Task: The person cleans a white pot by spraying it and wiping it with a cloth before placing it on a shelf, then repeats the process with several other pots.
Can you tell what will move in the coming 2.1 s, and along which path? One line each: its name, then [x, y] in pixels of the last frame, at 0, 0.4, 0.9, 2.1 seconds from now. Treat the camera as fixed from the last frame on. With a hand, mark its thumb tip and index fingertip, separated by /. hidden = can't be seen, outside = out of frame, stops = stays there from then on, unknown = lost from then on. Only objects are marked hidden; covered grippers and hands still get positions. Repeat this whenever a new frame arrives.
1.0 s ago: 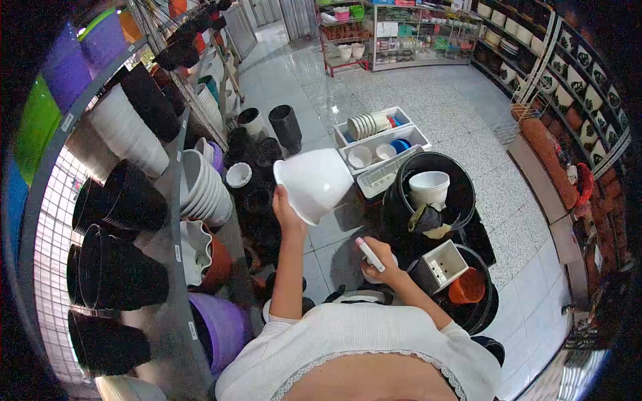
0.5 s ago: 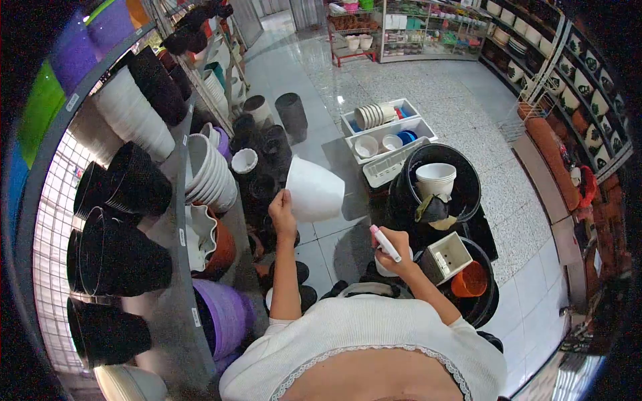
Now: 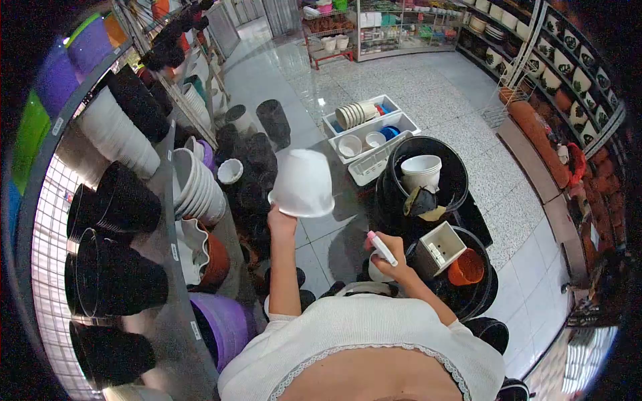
white plastic pot: [303, 183] [310, 192] [349, 215] [380, 191]
white spray bottle with pink nozzle: [381, 260] [393, 264] [431, 257] [450, 229]
left hand: [271, 198]/[280, 191] [281, 194]/[287, 188] [322, 199]/[327, 198] [362, 181]/[364, 183]
right hand: [375, 255]/[373, 249] [378, 265]/[374, 258] [431, 249]/[434, 232] [447, 188]/[447, 174]

